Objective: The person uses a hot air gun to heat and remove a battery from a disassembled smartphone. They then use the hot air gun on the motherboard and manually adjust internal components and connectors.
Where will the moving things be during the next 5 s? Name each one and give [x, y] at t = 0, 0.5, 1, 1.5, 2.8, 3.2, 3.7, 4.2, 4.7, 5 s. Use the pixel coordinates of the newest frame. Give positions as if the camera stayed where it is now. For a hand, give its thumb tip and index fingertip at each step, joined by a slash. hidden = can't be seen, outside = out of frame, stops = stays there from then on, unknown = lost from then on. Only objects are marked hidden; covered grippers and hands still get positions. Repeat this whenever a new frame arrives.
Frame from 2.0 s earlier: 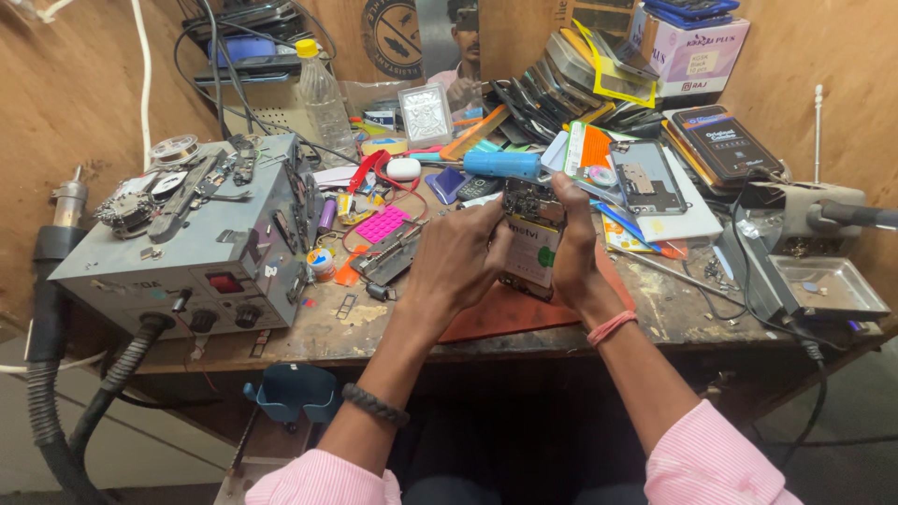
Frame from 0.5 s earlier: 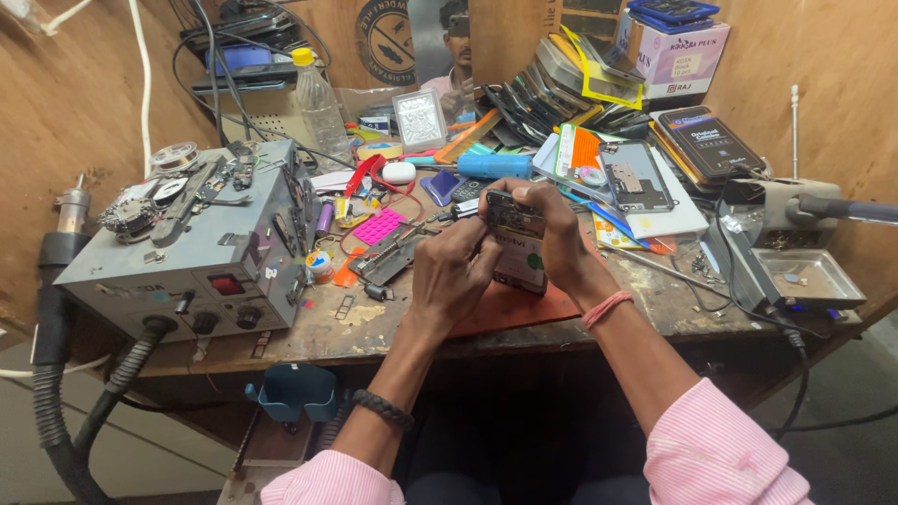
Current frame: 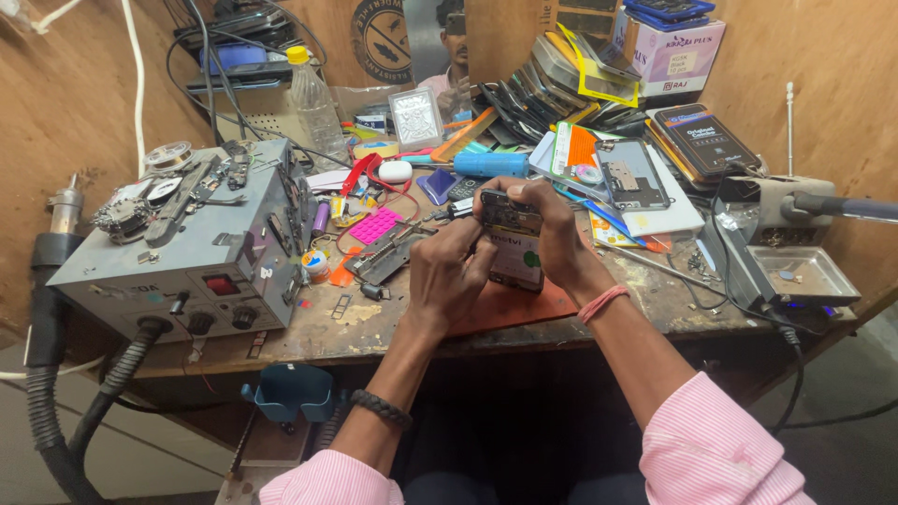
opened smartphone body: [512, 238] [512, 240] [514, 235] [512, 232] [506, 225] [511, 229] [514, 230] [518, 231] [554, 211] [557, 211]
white phone battery: [515, 255] [515, 257] [517, 251] [515, 247] [504, 238] [509, 240] [512, 242] [515, 244] [483, 242] [459, 257]
left hand: [487, 238]/[476, 239] [488, 239]/[477, 241] [498, 245]/[477, 228] [496, 269]/[473, 272] [485, 249]/[484, 238] [492, 254]/[487, 250] [492, 258]/[483, 262] [491, 258]/[483, 264] [488, 272]/[485, 290] [467, 274]/[472, 290]
right hand: [515, 187]/[484, 213] [517, 188]/[482, 217] [531, 164]/[478, 194] [539, 175]/[482, 200] [544, 195]/[479, 225] [549, 195]/[486, 228] [555, 194]/[496, 220] [559, 197]/[501, 216] [596, 177]/[534, 197] [616, 175]/[531, 196]

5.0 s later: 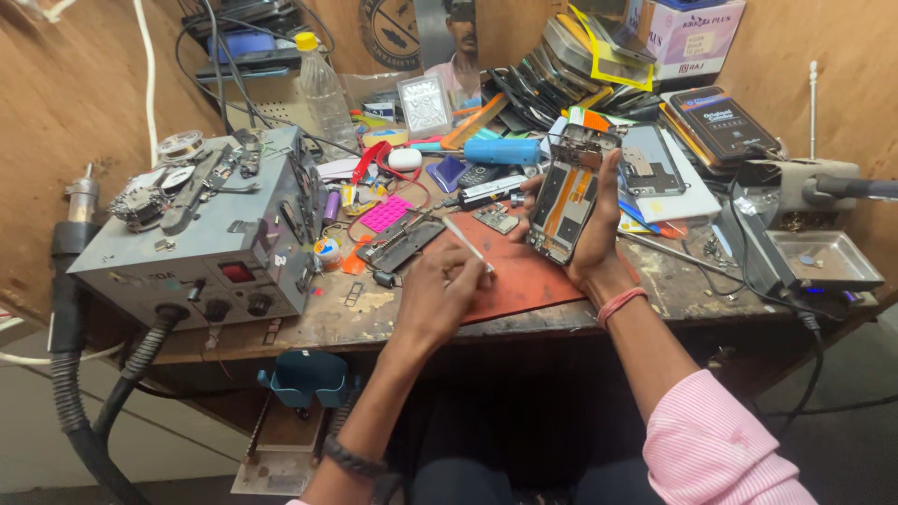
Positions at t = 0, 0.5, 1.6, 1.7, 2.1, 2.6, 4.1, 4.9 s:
opened smartphone body: [567, 196] [570, 197] [548, 217] [551, 224] [549, 247] [550, 255] stops
white phone battery: [467, 244] [464, 265] [495, 270] stops
left hand: [475, 262]/[480, 277] [457, 287]/[462, 285] [485, 234]/[483, 234] [487, 226]/[490, 211] [526, 222]/[500, 173] [525, 223]/[520, 198] [530, 226]/[525, 205] [551, 209]/[540, 210]
right hand: [628, 158]/[540, 181] [638, 155]/[537, 177] [601, 158]/[514, 179] [598, 163]/[514, 194] [587, 179]/[524, 192] [565, 192]/[542, 202] [558, 192]/[526, 199] [568, 188]/[540, 203]

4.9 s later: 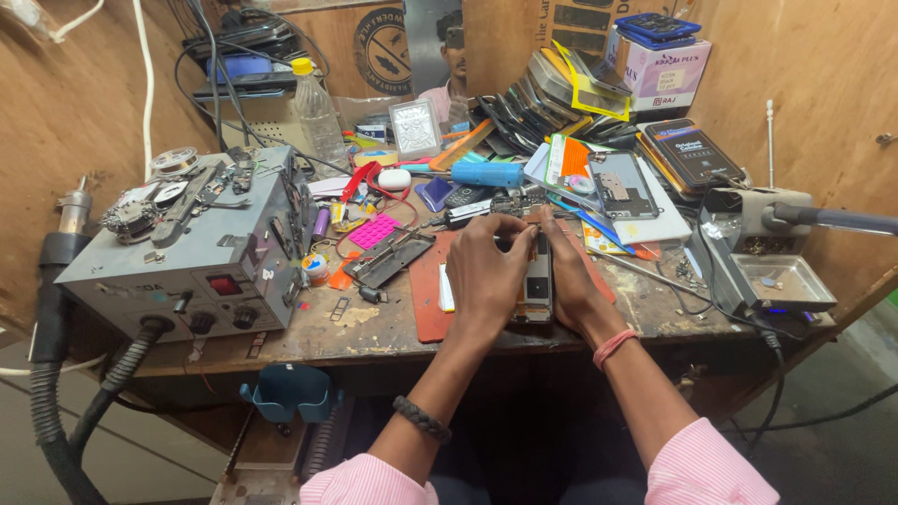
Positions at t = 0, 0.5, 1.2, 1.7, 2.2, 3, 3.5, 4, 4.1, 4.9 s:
opened smartphone body: [535, 275] [537, 274] [542, 270] [533, 263] [531, 266] [524, 277] [522, 279] [582, 274] [572, 280] [523, 284]
white phone battery: [446, 288] [446, 288] [446, 288] [446, 288] [446, 288] [446, 288] [446, 288] [467, 276] [468, 279] [408, 284]
left hand: [531, 230]/[521, 230] [532, 227]/[523, 227] [538, 234]/[526, 228] [511, 234]/[495, 180] [510, 230]/[501, 218] [504, 208]/[492, 192] [483, 221]/[477, 214] [495, 286]/[441, 246] [488, 293]/[443, 259] [504, 313]/[482, 229]
right hand: [548, 210]/[522, 224] [554, 209]/[523, 218] [558, 206]/[510, 223] [559, 208]/[516, 214] [570, 201]/[502, 233] [557, 208]/[501, 218] [544, 208]/[498, 231] [532, 243]/[551, 240] [519, 261]/[542, 243] [528, 304]/[526, 232]

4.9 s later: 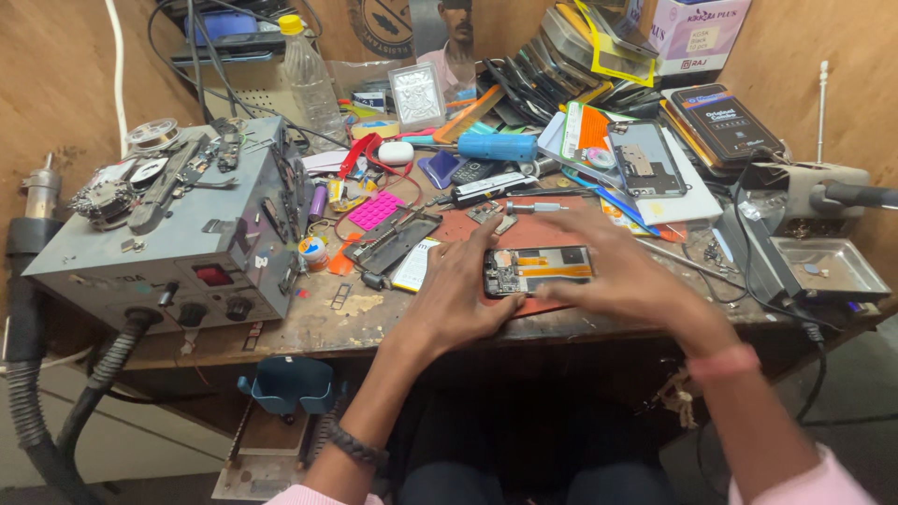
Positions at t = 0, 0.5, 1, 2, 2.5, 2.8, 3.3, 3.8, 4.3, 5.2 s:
blue-handled soldering iron: [864, 196] [864, 196] [863, 193] [642, 261] [623, 273] [619, 271] [615, 273] [616, 270] [611, 275] [620, 264]
left hand: [519, 301]/[497, 209] [504, 301]/[495, 234] [499, 300]/[495, 251] [504, 301]/[487, 245] [495, 297]/[484, 261] [494, 298]/[481, 268] [495, 297]/[478, 251] [496, 297]/[479, 254] [497, 297]/[479, 255] [503, 287]/[482, 244]
right hand: [546, 291]/[544, 212] outside/[874, 259] [878, 218]/[850, 232] [584, 260]/[580, 255] [572, 279]/[564, 269] [570, 277]/[564, 268] [563, 281]/[558, 269] [566, 274]/[560, 265] [560, 282]/[556, 271] [576, 263]/[569, 252]

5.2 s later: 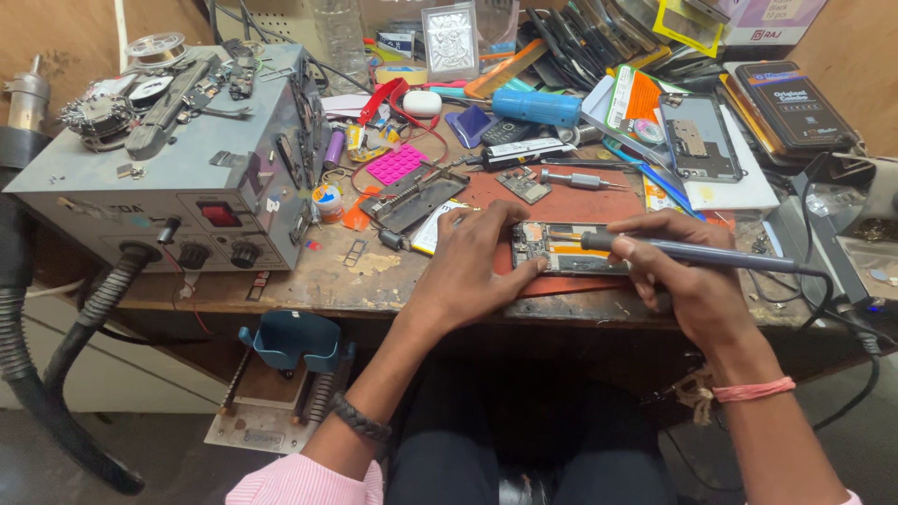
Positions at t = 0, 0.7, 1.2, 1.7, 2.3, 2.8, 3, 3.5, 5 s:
blue-handled soldering iron: [676, 251] [660, 235] [663, 241] [664, 242] [664, 243] [664, 242] [664, 243] [645, 246] [673, 237]
left hand: [540, 263]/[520, 214] [544, 272]/[515, 196] [545, 268]/[518, 199] [545, 269]/[519, 204] stops
right hand: [624, 245]/[616, 231] [587, 239]/[583, 225] [580, 247]/[589, 244] [580, 245]/[591, 246] [579, 244]/[590, 245] [579, 245]/[590, 246] [579, 245]/[590, 246] [574, 243]/[570, 228] [599, 237]/[601, 235]

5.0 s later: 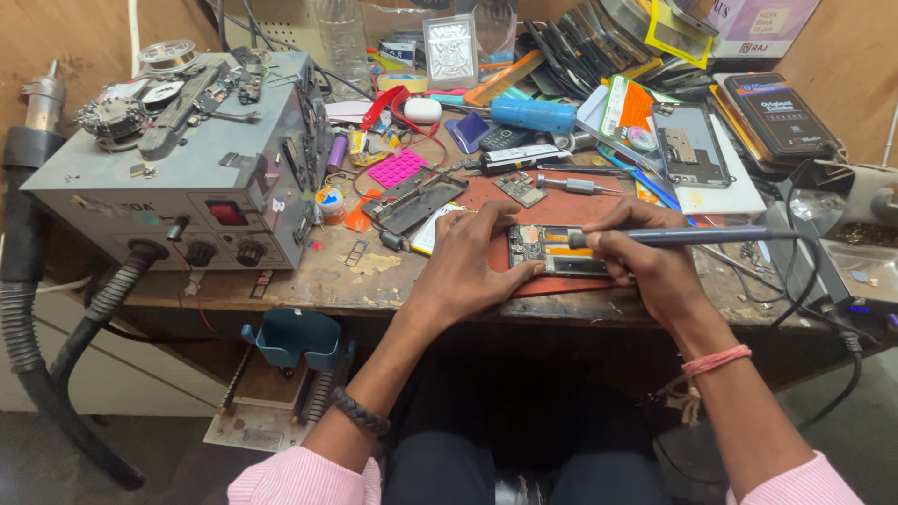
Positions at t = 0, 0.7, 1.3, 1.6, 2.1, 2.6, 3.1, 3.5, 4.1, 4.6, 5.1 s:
blue-handled soldering iron: [664, 237] [680, 235] [708, 239] [685, 240] [671, 243] stops
left hand: [541, 269]/[515, 208] [523, 249]/[516, 207] [528, 268]/[526, 237] [525, 268]/[529, 241] stops
right hand: [594, 237]/[595, 235] [616, 221]/[602, 215] [639, 224]/[635, 218] [606, 239]/[600, 247] [594, 242]/[592, 250] stops

